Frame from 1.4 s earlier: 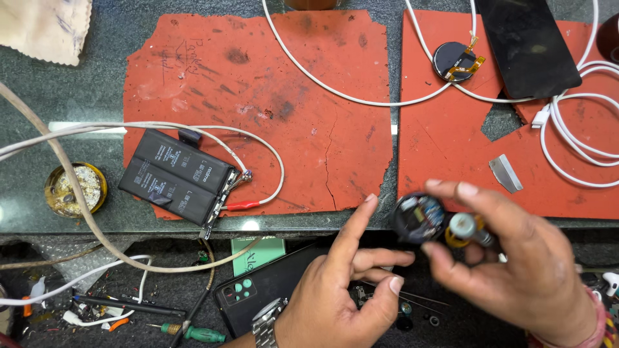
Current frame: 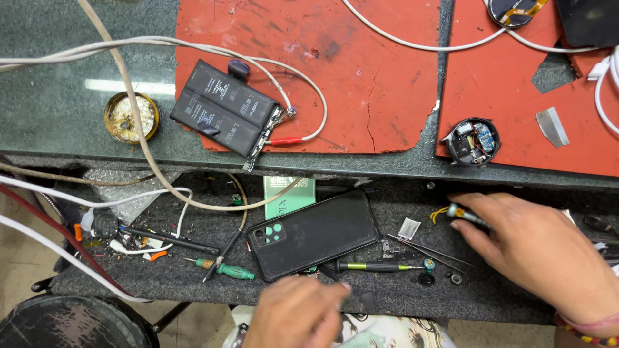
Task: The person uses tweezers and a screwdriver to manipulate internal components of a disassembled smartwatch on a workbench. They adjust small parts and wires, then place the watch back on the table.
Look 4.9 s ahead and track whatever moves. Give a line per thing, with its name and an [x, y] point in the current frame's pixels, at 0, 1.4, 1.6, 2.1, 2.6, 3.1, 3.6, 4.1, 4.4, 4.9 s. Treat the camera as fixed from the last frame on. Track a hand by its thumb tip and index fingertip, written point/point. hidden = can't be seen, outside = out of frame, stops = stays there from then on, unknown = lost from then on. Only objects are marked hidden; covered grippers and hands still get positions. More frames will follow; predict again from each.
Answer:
round watch display with orange flex cable: [512, 8] [512, 8] [512, 8] [512, 8] [512, 8] [512, 8] [512, 8] [512, 8] [496, 11] [458, 111]
gray precision screwdriver: [470, 217] hidden hidden hidden hidden hidden hidden [499, 223] stops
black phone case with camera cutouts: [314, 235] [314, 235] [312, 231] [374, 242] [407, 242] [419, 244] stops
left hand: [330, 305]/[339, 290] [332, 292]/[334, 276] [341, 266]/[330, 239] [404, 311]/[413, 290] [303, 286]/[302, 263] [298, 278]/[296, 258] [301, 284]/[309, 262] [294, 274]/[316, 260] [323, 276]/[331, 246] [386, 228]/[410, 202]
right hand: [457, 227]/[458, 197] [429, 247]/[427, 233] [431, 245]/[432, 232] [439, 243]/[438, 218] [462, 227]/[460, 214] [452, 226]/[450, 213] [448, 228]/[447, 214] [506, 77]/[532, 38] [476, 34]/outside [477, 132]/[471, 86]

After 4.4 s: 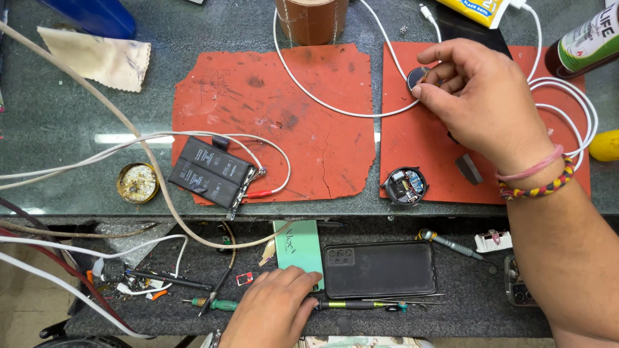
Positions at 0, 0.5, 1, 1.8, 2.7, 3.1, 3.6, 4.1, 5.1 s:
round watch display with orange flex cable: [420, 79] [381, 167] [370, 235] [385, 200] [396, 196] [397, 196] [395, 193] [396, 189] [452, 159]
left hand: [312, 305]/[319, 275] [357, 256]/[380, 231] [352, 245]/[368, 204] [382, 223]/[384, 175] [390, 226]/[395, 172] [395, 225]/[397, 171] [395, 221]/[398, 164] [395, 218]/[392, 158] [406, 217]/[406, 159]
right hand: [418, 88]/[426, 59] [416, 174]/[408, 137] [410, 243]/[401, 213] [406, 217]/[411, 154] [420, 221]/[422, 191] [421, 219]/[423, 191] [418, 217]/[419, 190] [423, 217]/[421, 185] [463, 168]/[469, 145]

